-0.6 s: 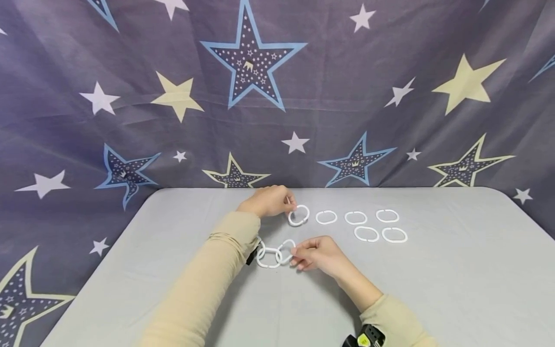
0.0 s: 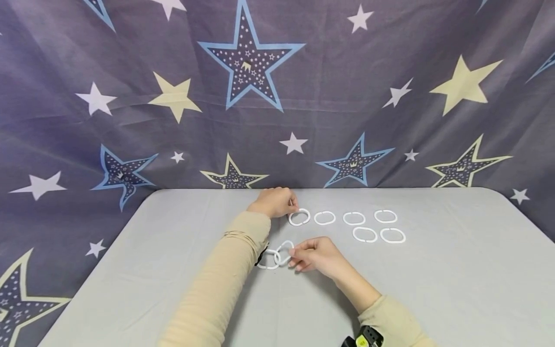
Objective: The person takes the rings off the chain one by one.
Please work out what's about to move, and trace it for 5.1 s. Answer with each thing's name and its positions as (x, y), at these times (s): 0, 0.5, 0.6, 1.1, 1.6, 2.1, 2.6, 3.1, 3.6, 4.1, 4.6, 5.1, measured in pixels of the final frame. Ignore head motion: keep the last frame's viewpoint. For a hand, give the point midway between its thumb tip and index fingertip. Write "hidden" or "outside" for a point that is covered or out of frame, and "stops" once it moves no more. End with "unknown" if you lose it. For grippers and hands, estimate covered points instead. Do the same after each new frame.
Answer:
white plastic ring: (268, 259) (268, 259) (268, 259) (268, 259) (268, 259) (268, 259) (268, 259) (267, 259) (267, 257) (268, 253) (266, 249) (264, 245)
left hand: (292, 210) (291, 211) (289, 210) (283, 205) (274, 218) (269, 239) (266, 249) (266, 252) (266, 252) (266, 247) (263, 243) (260, 239)

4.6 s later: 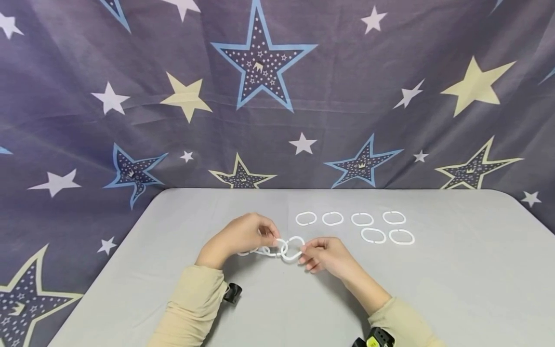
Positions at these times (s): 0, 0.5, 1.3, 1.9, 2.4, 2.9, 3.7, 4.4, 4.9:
white plastic ring: (293, 249) (290, 251) (282, 256) (282, 255) (281, 256) (281, 253) (289, 252) (306, 238) (320, 233)
white plastic ring: (276, 248) (274, 244) (274, 243) (273, 241) (272, 241) stops
left hand: (272, 242) (269, 238) (268, 237) (268, 234) (267, 233) (266, 234) stops
right hand: (295, 250) (293, 251) (286, 256) (286, 258) (284, 260) (285, 258) (292, 252) (311, 235) (321, 224)

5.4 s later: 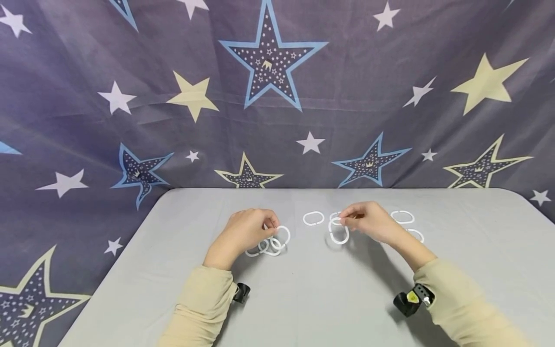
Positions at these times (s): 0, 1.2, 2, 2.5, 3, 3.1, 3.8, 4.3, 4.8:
white plastic ring: (339, 230) (347, 234) stops
right hand: (335, 220) (332, 226) (331, 231) (328, 230) (321, 233) (315, 235) (287, 242) (276, 246) (273, 247)

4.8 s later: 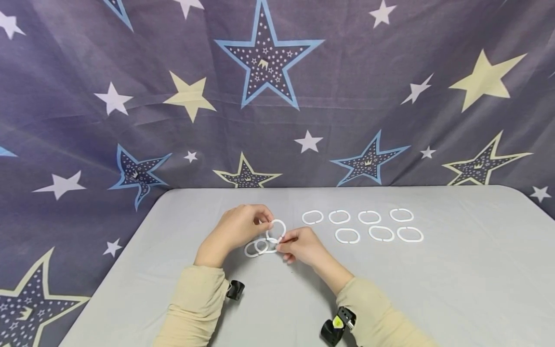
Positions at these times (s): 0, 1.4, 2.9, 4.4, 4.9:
white plastic ring: (276, 230) (269, 233) (264, 228) (279, 221) (286, 218)
left hand: (267, 224) (261, 226) (257, 221) (271, 214) (281, 211)

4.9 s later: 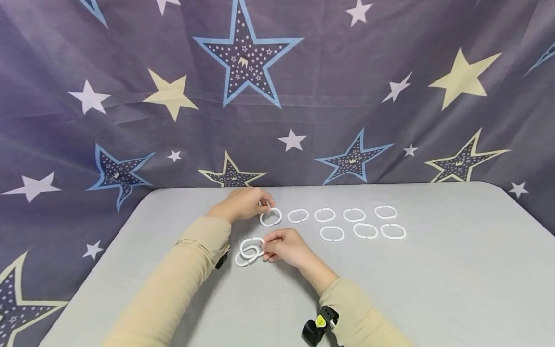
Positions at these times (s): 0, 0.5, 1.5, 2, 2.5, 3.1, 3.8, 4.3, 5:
left hand: (266, 210) (268, 210) (255, 204) (241, 216) (241, 244) (233, 262) (233, 265) (234, 256) (233, 249)

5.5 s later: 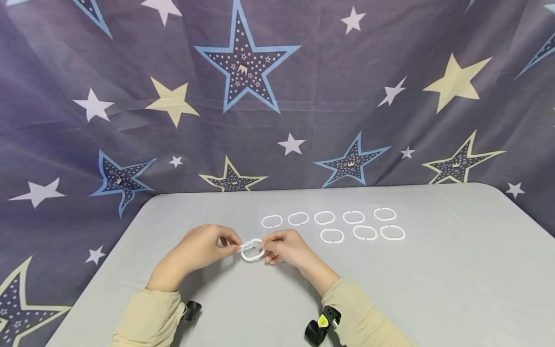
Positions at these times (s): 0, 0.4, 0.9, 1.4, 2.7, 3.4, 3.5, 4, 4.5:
white plastic ring: (253, 250) (251, 250) (254, 252) (255, 252) (283, 233) (301, 234) stops
right hand: (255, 244) (253, 243) (255, 242) (257, 243) (287, 229) (303, 229) stops

